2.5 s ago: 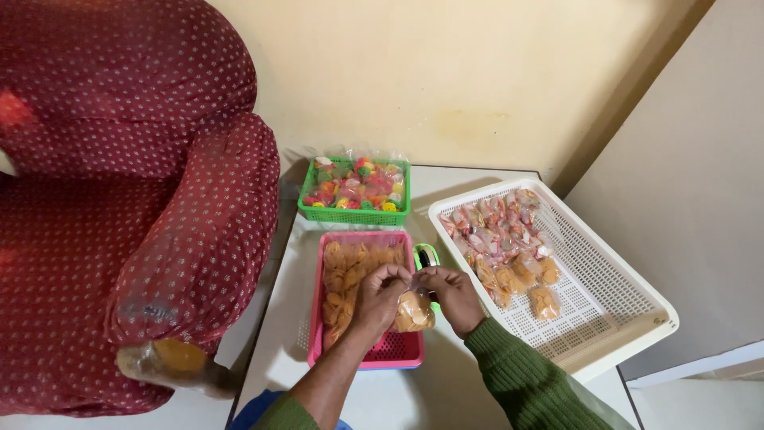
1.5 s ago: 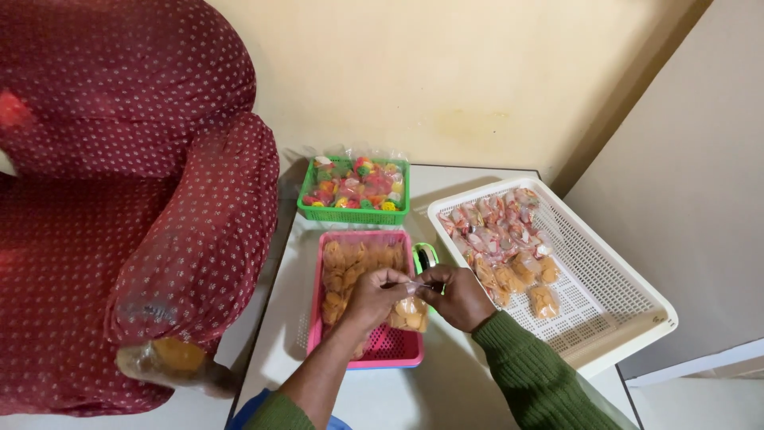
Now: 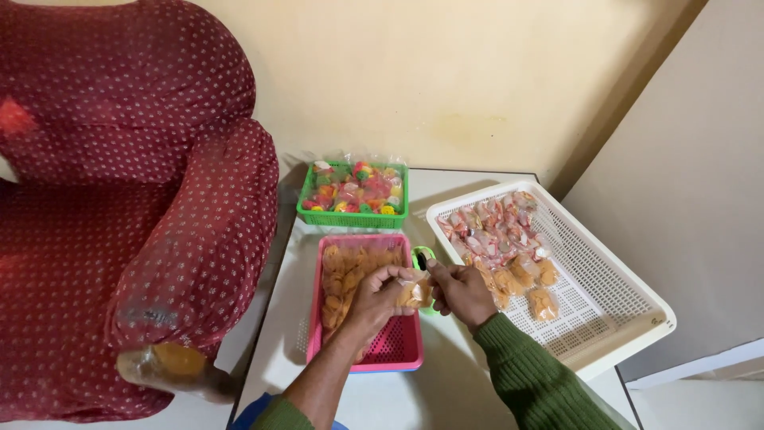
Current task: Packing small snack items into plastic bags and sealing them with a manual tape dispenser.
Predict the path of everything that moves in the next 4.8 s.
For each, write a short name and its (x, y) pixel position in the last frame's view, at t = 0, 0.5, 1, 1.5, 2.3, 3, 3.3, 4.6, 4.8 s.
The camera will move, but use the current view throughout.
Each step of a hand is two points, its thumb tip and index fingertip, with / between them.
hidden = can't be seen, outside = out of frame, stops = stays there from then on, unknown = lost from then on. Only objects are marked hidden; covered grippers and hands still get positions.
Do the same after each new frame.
left hand: (404, 278)/(412, 275) (410, 281)/(412, 276) (408, 278)/(396, 262) (408, 276)/(405, 261) (396, 280)/(391, 270) stops
right hand: (430, 265)/(431, 288) (419, 282)/(420, 291) (424, 273)/(427, 281) (420, 279)/(416, 287) (445, 281)/(441, 281) (436, 288)/(440, 298) (440, 290)/(441, 305) (438, 307)/(444, 296) (436, 308)/(443, 297)

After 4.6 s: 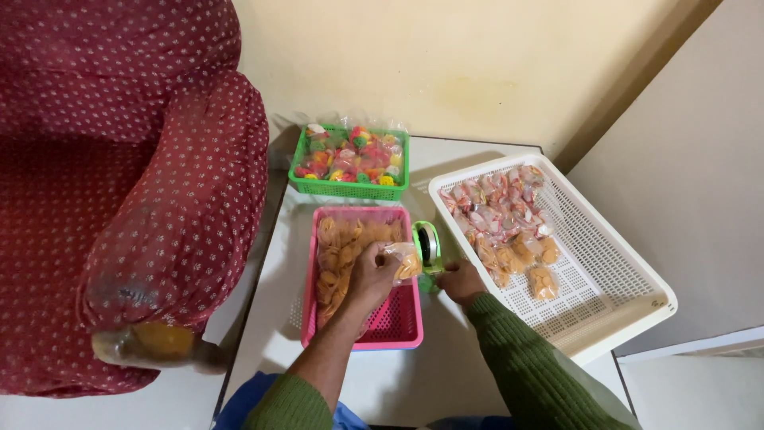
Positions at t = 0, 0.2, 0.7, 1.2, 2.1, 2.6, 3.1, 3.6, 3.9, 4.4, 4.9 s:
left hand: (398, 256)/(393, 246) (398, 256)/(394, 247) (398, 257)/(393, 245) (398, 255)/(392, 245) (400, 258)/(394, 248) (387, 252)/(382, 237) (402, 256)/(399, 237) (405, 261)/(404, 239) (410, 261)/(412, 238) (409, 261)/(407, 242) (404, 263)/(407, 243)
right hand: (436, 284)/(442, 272) (433, 285)/(441, 274) (432, 279)/(441, 275) (430, 273)/(438, 270) (425, 284)/(435, 278) (427, 260)/(445, 231) (411, 261)/(432, 230) (412, 262)/(434, 232) (418, 263)/(434, 237) (407, 256)/(415, 243) (408, 278)/(411, 255)

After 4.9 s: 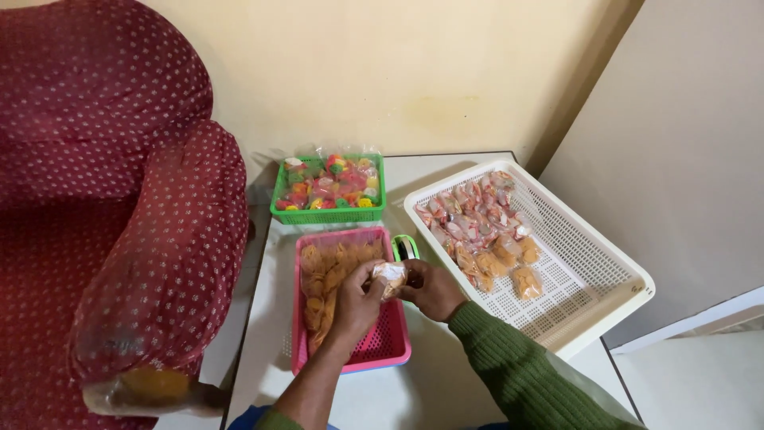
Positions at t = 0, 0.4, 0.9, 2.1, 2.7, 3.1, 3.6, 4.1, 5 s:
clear bag of orange-brown snacks: (389, 278) (389, 279) (407, 281) (510, 242) (501, 248) (494, 252) stops
clear bag of orange-brown snacks: hidden hidden hidden (339, 347) (339, 347) (339, 347) (339, 347) (340, 349) (378, 334)
left hand: (383, 280)/(384, 260) (382, 281)/(383, 261) (398, 282)/(396, 260) (512, 255)/(492, 242) (470, 260)/(468, 247) (390, 271)/(393, 259) (341, 311)/(345, 308) (339, 311)/(346, 305) (347, 320)/(364, 285)
right hand: (388, 294)/(391, 271) (392, 285)/(391, 278) (406, 294)/(409, 272) (509, 263)/(514, 246) (479, 255)/(482, 248) (433, 274)/(435, 264) (370, 343)/(367, 336) (353, 350)/(349, 345) (394, 312)/(392, 317)

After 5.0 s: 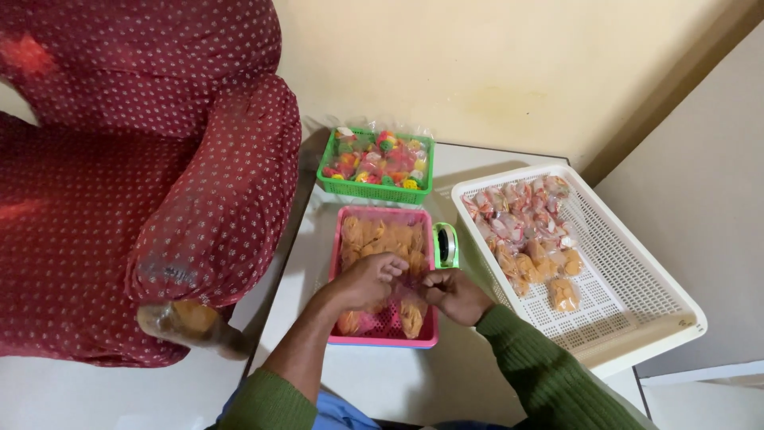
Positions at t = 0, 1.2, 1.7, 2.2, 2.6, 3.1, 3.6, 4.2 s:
clear bag of orange-brown snacks: (411, 314) (431, 261) (433, 274) (423, 277) (421, 277) (419, 278) stops
left hand: (384, 294)/(405, 264) (422, 245)/(418, 242) (442, 248)/(435, 240) (430, 237)/(431, 237) (428, 236)/(430, 237) (420, 237)/(422, 235) (419, 231)/(427, 233) (425, 237)/(426, 237)
right hand: (429, 295)/(427, 300) (447, 252)/(445, 253) (445, 250)/(444, 254) (439, 259)/(439, 262) (432, 265)/(436, 267) (433, 264)/(435, 263) (436, 267)/(427, 261) (436, 259)/(434, 251)

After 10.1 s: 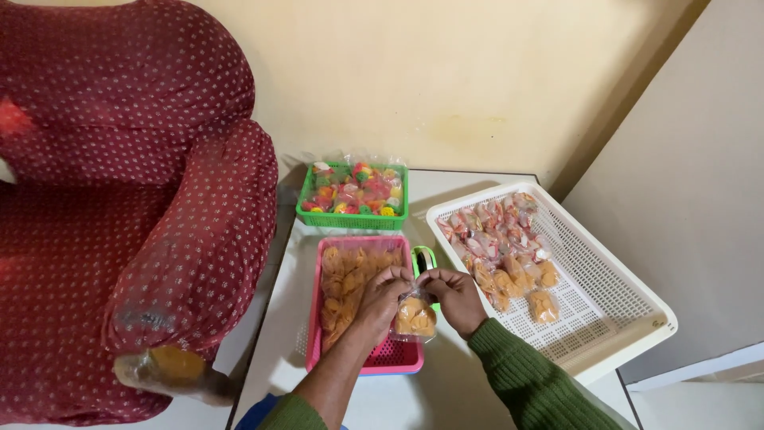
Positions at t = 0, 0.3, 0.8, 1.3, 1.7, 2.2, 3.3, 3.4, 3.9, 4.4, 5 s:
clear bag of orange-brown snacks: (414, 315) (416, 313) (418, 310) (416, 309) (415, 309) (416, 309) (420, 300) (419, 301) (412, 299) stops

